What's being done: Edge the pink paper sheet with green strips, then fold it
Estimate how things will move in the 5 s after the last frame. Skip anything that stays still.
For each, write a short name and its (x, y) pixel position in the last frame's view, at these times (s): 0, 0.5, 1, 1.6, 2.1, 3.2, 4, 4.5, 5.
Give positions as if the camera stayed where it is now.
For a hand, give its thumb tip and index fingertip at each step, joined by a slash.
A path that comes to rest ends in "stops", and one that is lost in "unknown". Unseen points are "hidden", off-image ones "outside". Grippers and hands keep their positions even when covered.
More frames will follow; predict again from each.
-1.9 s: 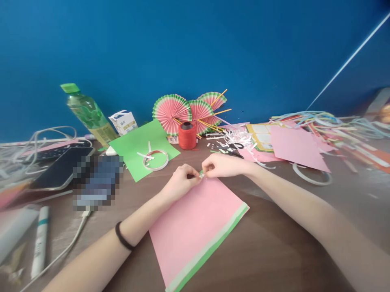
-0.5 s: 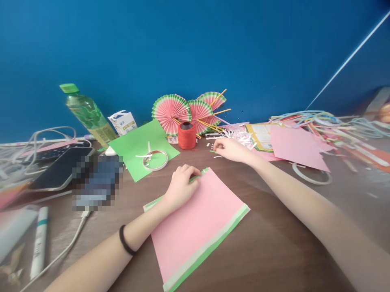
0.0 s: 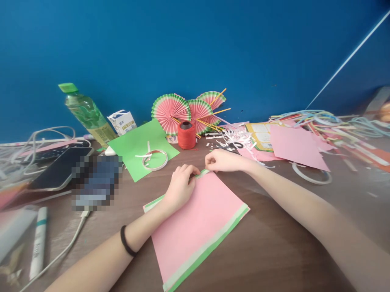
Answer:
pink paper sheet with green edge strips: (194, 218) (194, 219) (194, 218) (193, 218) (194, 217) (195, 217) (183, 230) (182, 235) (182, 237)
left hand: (190, 180)/(199, 178) (192, 178)/(199, 178) (191, 179)/(199, 177) (194, 182)/(207, 175) (202, 188)/(207, 170) (193, 179)/(194, 174) (198, 175)/(199, 180) (196, 177)/(197, 186) (196, 177)/(197, 184)
right hand: (212, 168)/(212, 171) (210, 168)/(213, 170) (212, 167)/(214, 170) (211, 167)/(214, 167) (212, 168)/(217, 167) (214, 168)/(215, 168) (205, 172)/(204, 173) (206, 175)/(205, 177) (207, 175)/(208, 177)

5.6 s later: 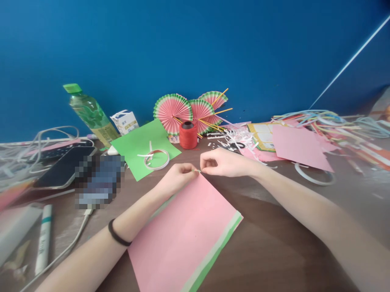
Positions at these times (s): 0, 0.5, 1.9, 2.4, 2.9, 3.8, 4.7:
pink paper sheet with green edge strips: (183, 230) (183, 233) (185, 227) (186, 227) (186, 227) (194, 223) (196, 221)
left hand: (199, 173)/(197, 179) (201, 176)/(198, 182) (197, 171)/(196, 174) (198, 171)/(196, 174) (200, 172)/(197, 176) (201, 172)/(199, 160) (200, 172)/(198, 165)
right hand: (206, 171)/(207, 173) (207, 173)/(206, 176) (200, 170)/(200, 170) (209, 154)/(210, 156) (218, 149)/(220, 150) (205, 164)/(199, 166) (199, 165)/(199, 168)

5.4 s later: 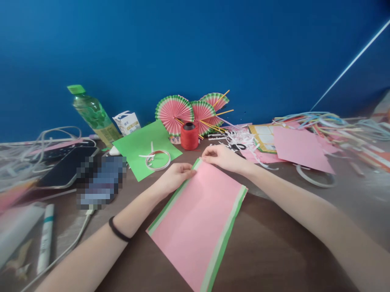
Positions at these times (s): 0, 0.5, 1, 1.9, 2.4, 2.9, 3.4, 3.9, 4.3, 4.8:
pink paper sheet with green edge strips: (200, 211) (200, 207) (190, 174) (190, 158) (194, 171) (194, 172) (195, 137) (193, 151) (194, 164) (189, 162)
left hand: (201, 173)/(197, 177) (196, 170)/(196, 170) (175, 150)/(173, 153) (160, 167)/(169, 164) (178, 200)/(172, 200) (179, 196)/(171, 196) (161, 138)/(161, 139) (167, 168)/(168, 171) (178, 192)/(170, 192) (173, 189)/(164, 191)
right hand: (202, 159)/(203, 162) (202, 155)/(204, 159) (214, 149)/(218, 152) (219, 166)/(217, 165) (222, 181)/(227, 183) (223, 187)/(226, 183) (229, 132)/(234, 133) (218, 170)/(223, 171) (216, 187)/(221, 180) (212, 178)/(216, 178)

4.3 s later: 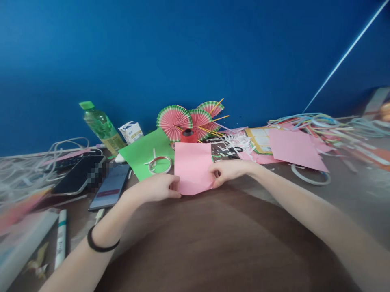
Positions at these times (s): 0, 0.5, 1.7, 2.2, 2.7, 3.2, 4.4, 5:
left hand: (179, 194)/(173, 194) (176, 192)/(167, 194) (174, 197)/(171, 199) (174, 197)/(170, 197) (174, 198)/(171, 198) (174, 199)/(171, 199) (175, 198)/(191, 196) (192, 193)/(194, 197)
right hand: (215, 188)/(219, 181) (211, 180)/(215, 180) (214, 191)/(220, 188) (215, 190)/(220, 187) (214, 192)/(219, 189) (214, 192)/(213, 190) (215, 193)/(204, 194) (204, 193)/(204, 196)

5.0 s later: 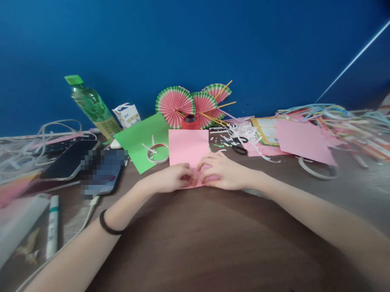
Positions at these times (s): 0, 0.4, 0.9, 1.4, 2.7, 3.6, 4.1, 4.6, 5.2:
pink paper sheet with green edge strips: (190, 157) (190, 157) (191, 158) (191, 158) (191, 154) (200, 156) (206, 167) (204, 201) (204, 202)
left hand: (193, 183)/(194, 187) (185, 186)/(188, 187) (171, 188)/(176, 191) (174, 189)/(174, 189) (170, 178)/(173, 179) (171, 135)/(170, 139) (176, 146)/(179, 144) (177, 161)/(176, 164) (174, 164)/(175, 167)
right hand: (205, 183)/(205, 186) (203, 185)/(203, 188) (215, 183)/(216, 184) (221, 181)/(221, 180) (223, 173)/(223, 177) (234, 129)/(233, 135) (222, 137)/(218, 137) (214, 156)/(213, 158) (213, 157)/(212, 161)

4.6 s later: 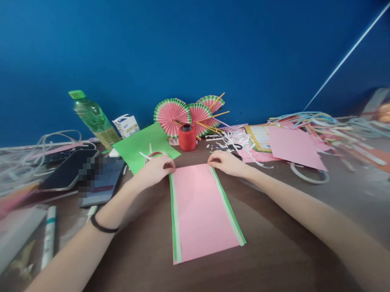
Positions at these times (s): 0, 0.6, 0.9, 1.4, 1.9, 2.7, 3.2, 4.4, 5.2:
left hand: (175, 169)/(173, 172) (172, 172)/(173, 175) (169, 171)/(171, 174) (169, 172)/(170, 175) (170, 170)/(173, 170) (171, 172)/(173, 175) (172, 180)/(174, 180) (187, 184)/(190, 168) (180, 170)/(179, 172)
right hand: (210, 163)/(209, 165) (209, 164)/(208, 168) (211, 164)/(208, 168) (211, 167)/(210, 169) (212, 167)/(211, 168) (212, 168)/(211, 171) (216, 175)/(212, 174) (209, 175)/(196, 168) (208, 171)/(208, 171)

